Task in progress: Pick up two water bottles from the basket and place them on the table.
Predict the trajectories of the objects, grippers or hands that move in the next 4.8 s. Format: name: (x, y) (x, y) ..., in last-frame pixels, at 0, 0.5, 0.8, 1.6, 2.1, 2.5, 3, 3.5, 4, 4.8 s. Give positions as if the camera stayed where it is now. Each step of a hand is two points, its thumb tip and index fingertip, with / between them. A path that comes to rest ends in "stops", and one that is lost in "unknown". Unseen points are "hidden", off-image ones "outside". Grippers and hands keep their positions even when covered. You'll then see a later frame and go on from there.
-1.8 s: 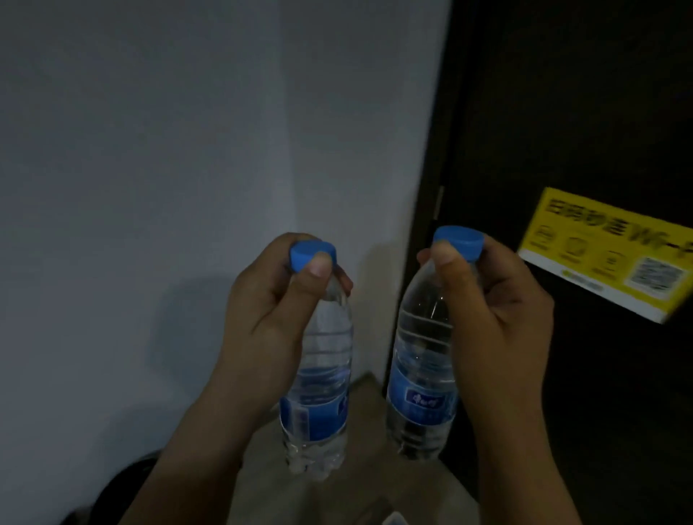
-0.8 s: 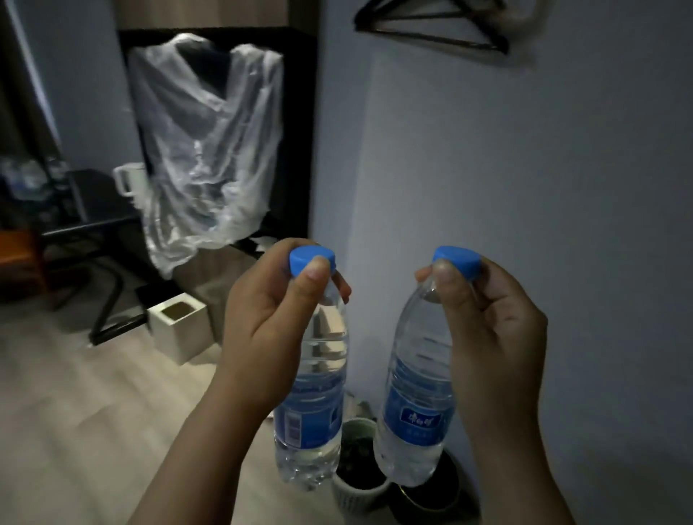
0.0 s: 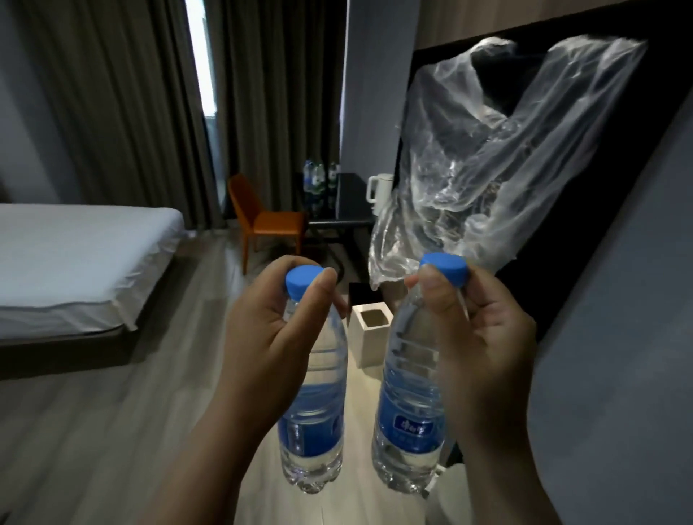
blue-capped water bottle: (314, 381) (239, 266) (219, 221) (276, 171) (261, 154) (266, 150) (281, 143) (278, 140) (282, 140) (302, 158)
blue-capped water bottle: (417, 377) (279, 233) (243, 190) (294, 149) (273, 135) (275, 131) (292, 127) (286, 127) (285, 126) (305, 141)
left hand: (329, 272)/(339, 294) (243, 200)/(254, 219) (225, 170)/(233, 188) (279, 139)/(282, 151) (264, 130)/(266, 140) (269, 131)/(271, 138) (283, 126)/(284, 132) (281, 127)/(283, 133) (287, 132)/(288, 137) (307, 156)/(307, 159)
right hand: (435, 276)/(421, 266) (306, 204)/(304, 208) (271, 176)/(272, 181) (301, 143)/(299, 148) (283, 133)/(283, 136) (285, 132)/(284, 133) (297, 128)/(296, 129) (293, 131)/(292, 131) (294, 134)/(295, 133) (311, 152)/(315, 151)

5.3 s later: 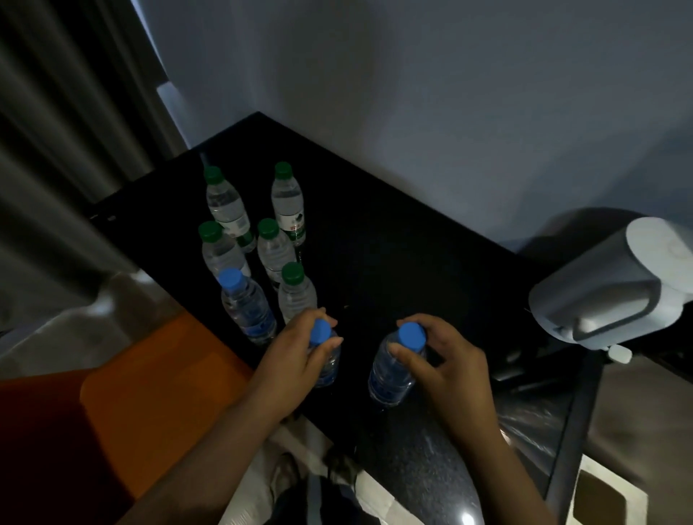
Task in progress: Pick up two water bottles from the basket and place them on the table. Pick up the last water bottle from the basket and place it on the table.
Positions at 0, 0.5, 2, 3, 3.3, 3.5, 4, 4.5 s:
blue-capped water bottle: (323, 357) (324, 353) (327, 350) (317, 345) (314, 344) (314, 344) (314, 344) hidden
blue-capped water bottle: (394, 365) (396, 366) (364, 316) (363, 314) (363, 314) (363, 314) (363, 314) hidden
left hand: (337, 337)/(338, 326) (338, 335)/(337, 320) (336, 331)/(332, 320) (373, 361)/(378, 327) (399, 410)/(412, 375) (448, 470)/(459, 437) outside outside
right hand: (391, 349)/(399, 324) (399, 350)/(402, 326) (360, 307)/(366, 275) (398, 403)/(406, 379) (430, 450)/(442, 430) (480, 521)/(501, 492) outside unknown

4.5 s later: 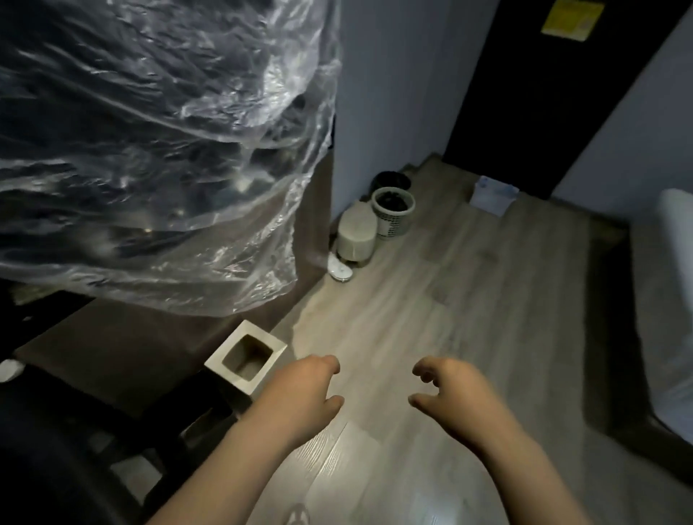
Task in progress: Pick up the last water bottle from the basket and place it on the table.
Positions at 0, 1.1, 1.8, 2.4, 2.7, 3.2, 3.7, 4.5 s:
left hand: (345, 387)/(343, 358) (510, 199)/(508, 192) (523, 134)/(522, 133) (552, 106)/(549, 106) (554, 102)/(550, 101) (554, 85)/(553, 86) (569, 80)/(567, 81) (543, 118)/(541, 119)
right hand: (408, 393)/(408, 365) (541, 214)/(542, 207) (542, 147)/(546, 143) (564, 122)/(568, 119) (568, 113)/(570, 112) (567, 97)/(569, 97) (580, 93)/(581, 92) (558, 122)/(559, 124)

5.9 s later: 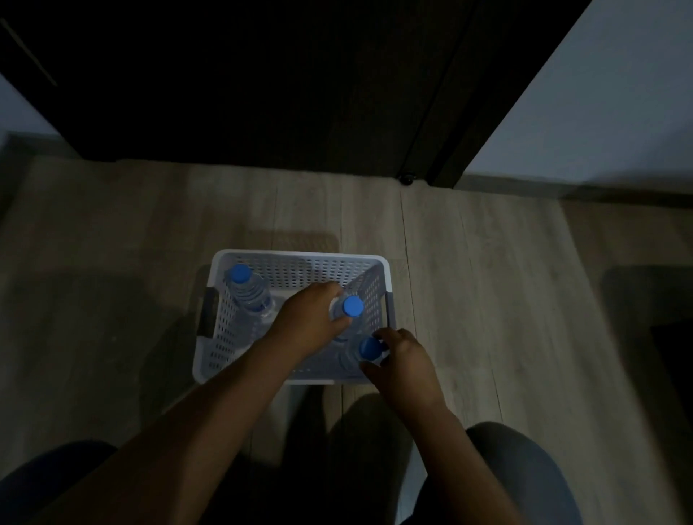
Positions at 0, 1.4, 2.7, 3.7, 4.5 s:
blue-capped water bottle: (345, 318) (291, 286) hidden hidden hidden
blue-capped water bottle: (362, 353) (387, 267) hidden hidden hidden
left hand: (350, 314)/(343, 290) (281, 216)/(291, 205) unknown
right hand: (362, 362)/(370, 332) (424, 228)/(431, 208) unknown

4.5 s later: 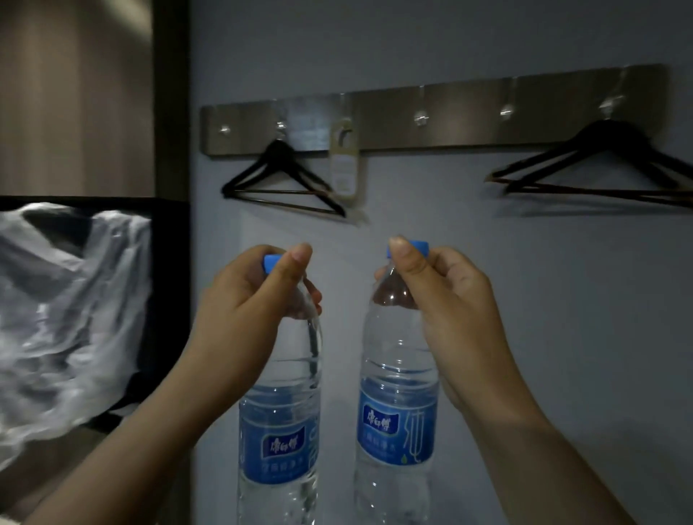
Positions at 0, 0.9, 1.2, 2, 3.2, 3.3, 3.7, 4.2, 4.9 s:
blue-capped water bottle: (281, 401) outside outside outside outside outside outside outside outside
blue-capped water bottle: (397, 388) outside outside outside outside outside outside outside outside
left hand: (303, 247)/(310, 277) outside outside outside outside outside outside outside outside
right hand: (402, 242)/(391, 260) outside outside outside outside outside outside outside outside

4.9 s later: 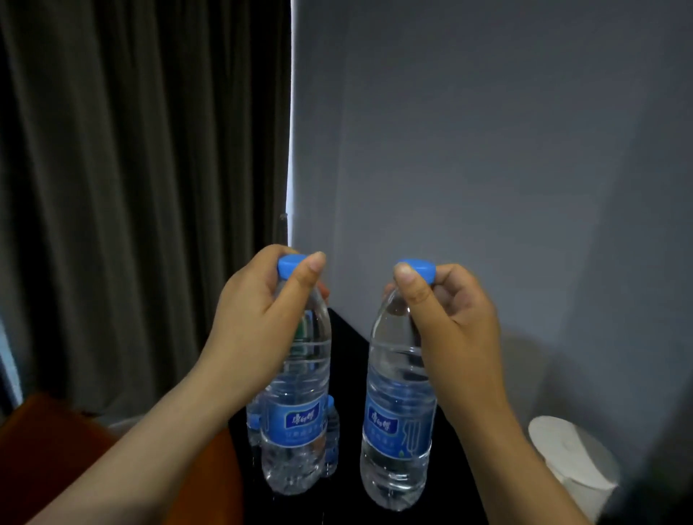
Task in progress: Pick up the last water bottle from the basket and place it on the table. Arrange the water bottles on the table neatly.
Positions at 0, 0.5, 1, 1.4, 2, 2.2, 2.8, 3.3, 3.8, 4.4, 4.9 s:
blue-capped water bottle: (296, 379) (296, 360) (300, 409) (315, 422) (316, 437) (314, 437) (313, 439) (310, 440) (310, 440) hidden hidden
blue-capped water bottle: (400, 388) (361, 378) (349, 416) (355, 434) (355, 446) (355, 443) (358, 452) (358, 452) (358, 452) hidden hidden
left hand: (314, 250)/(316, 274) (317, 315)/(318, 327) (320, 389)/(319, 391) (327, 413)/(327, 413) (329, 444)/(329, 432) (327, 441)/(326, 432) (327, 438)/(325, 431) (350, 431)/(352, 418) (543, 513)/(553, 482) unknown
right hand: (401, 265)/(401, 282) (366, 323)/(373, 329) (349, 393)/(363, 395) (355, 416)/(367, 415) (357, 429)/(365, 422) (356, 428)/(365, 422) (363, 450)/(380, 425) (409, 473)/(424, 457) outside unknown

